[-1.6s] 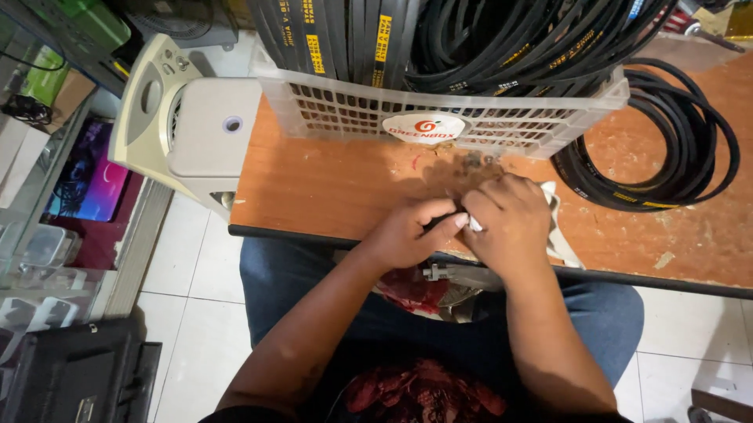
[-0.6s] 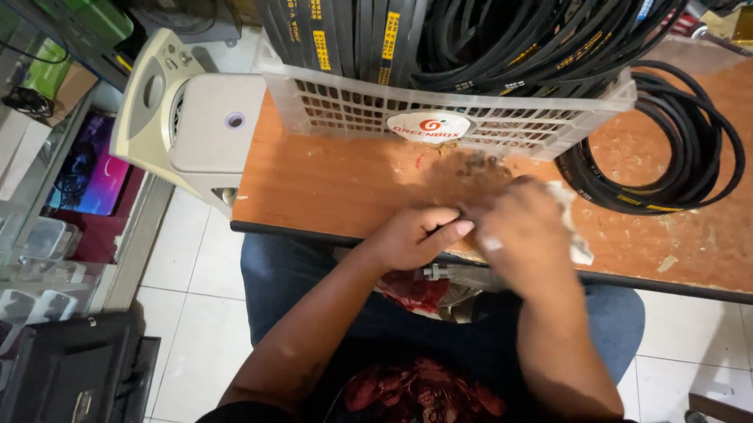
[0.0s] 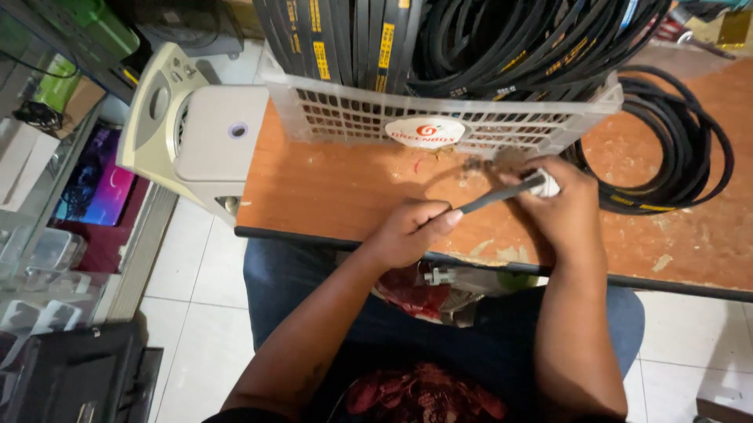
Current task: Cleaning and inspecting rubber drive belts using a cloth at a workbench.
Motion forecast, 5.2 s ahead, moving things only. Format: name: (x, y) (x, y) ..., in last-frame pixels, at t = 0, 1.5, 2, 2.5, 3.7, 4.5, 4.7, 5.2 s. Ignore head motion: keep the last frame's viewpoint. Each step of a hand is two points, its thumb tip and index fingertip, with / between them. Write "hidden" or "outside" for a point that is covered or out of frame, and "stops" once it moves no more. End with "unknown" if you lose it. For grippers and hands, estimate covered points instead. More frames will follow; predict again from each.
white cloth: (546, 184) (638, 238) (584, 247) (585, 245) (579, 187) (544, 208) (550, 199) (545, 206)
black rubber drive belt with yellow label: hidden hidden hidden hidden (434, 160) (464, 181) (454, 193) (454, 204)
left hand: (458, 213)/(430, 242) (458, 199)/(475, 213) (484, 102)/(492, 78) (467, 65)/(466, 51) (339, 176)/(362, 161) (432, 156)/(458, 131) (490, 220)/(465, 164) (478, 273)/(468, 157)
right hand: (500, 182)/(519, 166) (686, 171)/(690, 168) (475, 190)/(486, 188) (473, 190)/(483, 185) (549, 168)/(556, 180) (512, 199)/(520, 196) (530, 191)/(545, 200) (525, 202)/(541, 215)

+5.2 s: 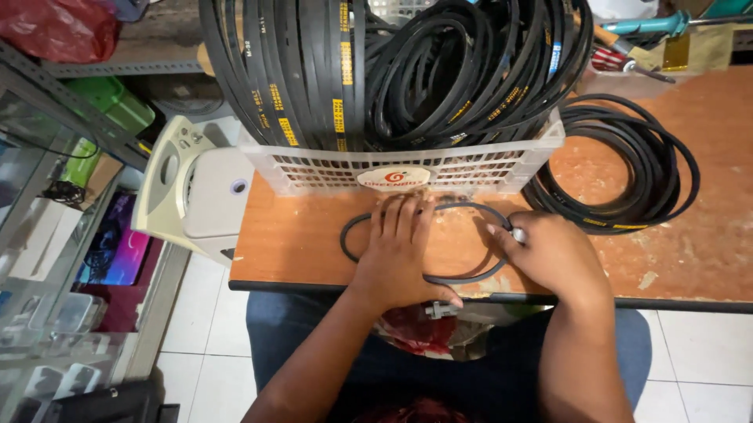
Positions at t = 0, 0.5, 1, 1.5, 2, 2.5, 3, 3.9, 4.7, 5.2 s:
white cloth: (518, 235) (581, 215) (578, 220) (594, 217) (540, 254) (511, 292) (524, 287) (609, 286) (426, 260) (481, 276)
black rubber drive belt with yellow label: (429, 241) (434, 229) (460, 201) (504, 235) (495, 250) (481, 265) (477, 273) (448, 254) (427, 197) (461, 215)
left hand: (460, 307)/(433, 198) (440, 261)/(416, 206) (433, 235)/(443, 212) (475, 275)/(469, 241) (461, 264)/(479, 233) (463, 245)/(462, 245) (454, 243)/(434, 251) (420, 214)/(415, 220) (390, 194)/(383, 187) (425, 209)/(421, 207)
right hand: (497, 233)/(516, 244) (606, 218)/(636, 181) (618, 206)/(650, 177) (629, 222)/(677, 194) (492, 308)/(496, 277) (461, 340)/(469, 350) (544, 325)/(555, 289) (685, 272)/(668, 244) (450, 234)/(432, 232) (533, 217)/(483, 207)

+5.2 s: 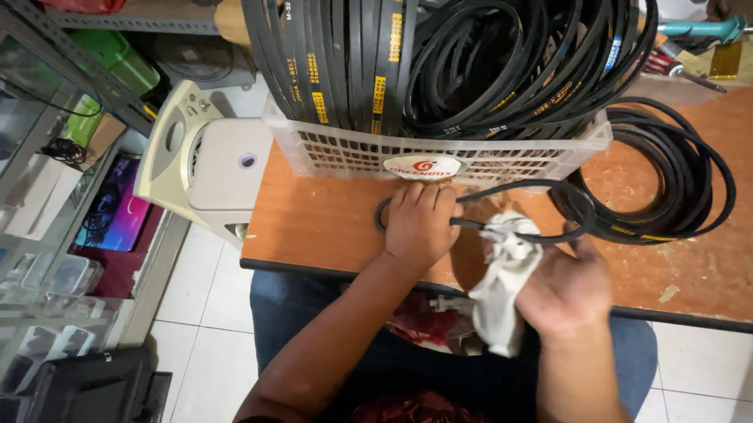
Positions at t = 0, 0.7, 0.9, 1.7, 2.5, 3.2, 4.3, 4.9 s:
white cloth: (505, 276) (565, 223) (491, 245) (440, 272) (476, 295) (521, 275) (568, 227) (534, 221)
black rubber drive belt with yellow label: (488, 211) (474, 235) (461, 253) (404, 234) (425, 282) (442, 250) (474, 192) (478, 225)
left hand: (450, 201)/(446, 199) (456, 209)/(460, 201) (467, 223)/(463, 227) (428, 241)/(424, 238) (430, 307)/(414, 266) (393, 237)/(395, 227) (417, 221)/(394, 221) (432, 251)/(413, 281)
right hand: (568, 220)/(513, 205) (583, 215)/(588, 197) (483, 249)/(476, 216) (444, 288)/(436, 264) (464, 319)/(439, 277) (514, 260)/(498, 227) (627, 200)/(627, 179) (515, 248)/(523, 221)

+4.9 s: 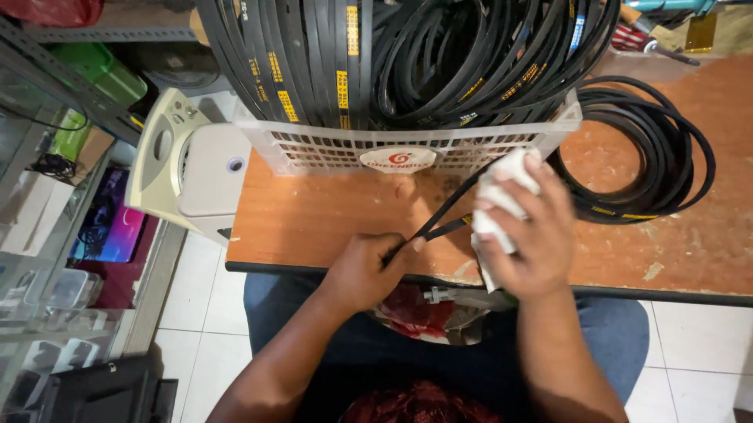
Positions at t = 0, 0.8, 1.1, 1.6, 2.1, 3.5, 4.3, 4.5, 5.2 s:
white cloth: (500, 206) (478, 229) (518, 224) (426, 258) (449, 254) (426, 259) (485, 226) (479, 225) (441, 246)
black rubber drive belt with yellow label: (449, 214) (448, 211) (464, 227) (441, 191) (461, 199) (453, 195) (447, 237) (441, 235) (406, 221)
left hand: (409, 242)/(392, 273) (415, 254)/(404, 282) (417, 268)/(404, 301) (397, 239)/(409, 283) (415, 245)/(417, 282) (412, 247)/(408, 291) (408, 274)/(411, 305) (414, 282)/(392, 316) (400, 240)/(397, 281)
right hand: (483, 234)/(490, 206) (466, 244)/(468, 220) (549, 186)/(543, 173) (438, 215)/(428, 201) (461, 231)/(459, 184) (439, 262)/(418, 244) (510, 194)/(497, 175) (501, 189)/(492, 172) (448, 207)/(436, 188)

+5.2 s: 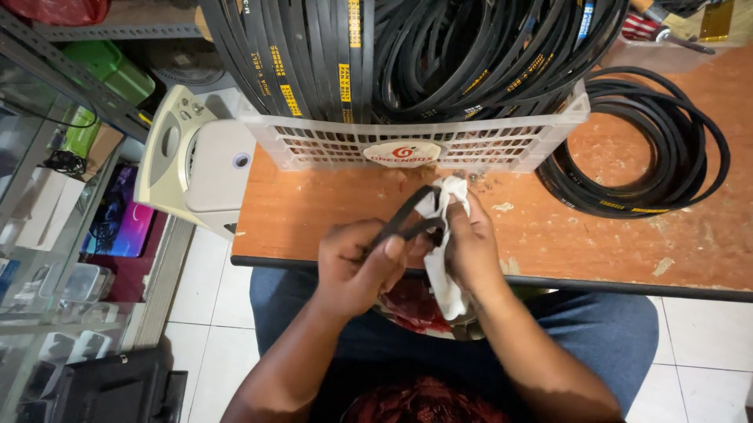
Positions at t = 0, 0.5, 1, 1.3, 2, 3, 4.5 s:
white cloth: (445, 241) (500, 217) (491, 226) (486, 223) (472, 229) (476, 239) (484, 206)
black rubber drive belt with yellow label: (409, 216) (445, 205) (432, 217) (430, 225) (420, 221) (433, 209) (433, 209)
left hand: (402, 235)/(399, 277) (399, 210)/(422, 250) (376, 217)/(423, 240) (375, 235)/(423, 229) (421, 225)/(402, 218) (462, 251)/(441, 214) (415, 222)/(419, 198)
right hand: (452, 202)/(441, 183) (528, 205)/(527, 191) (510, 225)/(517, 219) (496, 222)/(506, 218) (482, 233)/(491, 228) (477, 225)/(488, 206) (488, 208)/(484, 186)

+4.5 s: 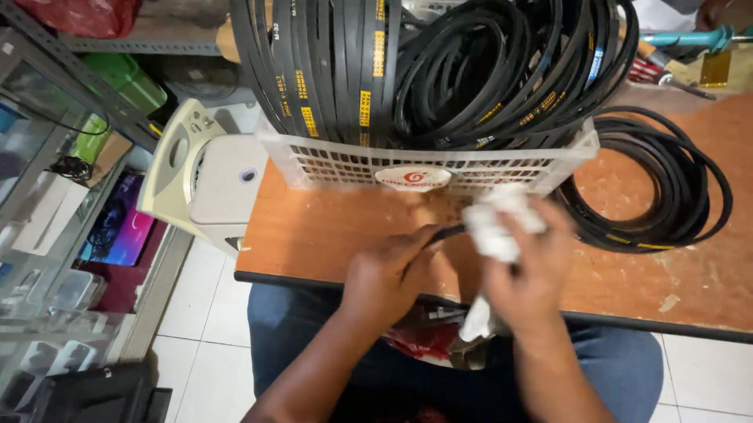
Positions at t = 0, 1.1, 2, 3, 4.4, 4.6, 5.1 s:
white cloth: (497, 235) (500, 272) (497, 305) (497, 305) (505, 290) (500, 296) (507, 275)
black rubber drive belt with yellow label: (445, 235) (467, 233) (438, 279) (441, 284) (442, 263) (446, 256) (455, 228)
left hand: (425, 247)/(430, 223) (431, 247)/(447, 224) (419, 248)/(429, 236) (415, 247)/(423, 232) (508, 65)/(546, 90) (359, 224)/(373, 210) (414, 252)/(397, 201)
right hand: (500, 237)/(497, 215) (513, 229)/(524, 224) (513, 268)/(511, 234) (511, 272)/(507, 234) (516, 255)/(518, 223) (515, 262)/(517, 232) (533, 239)/(544, 216)

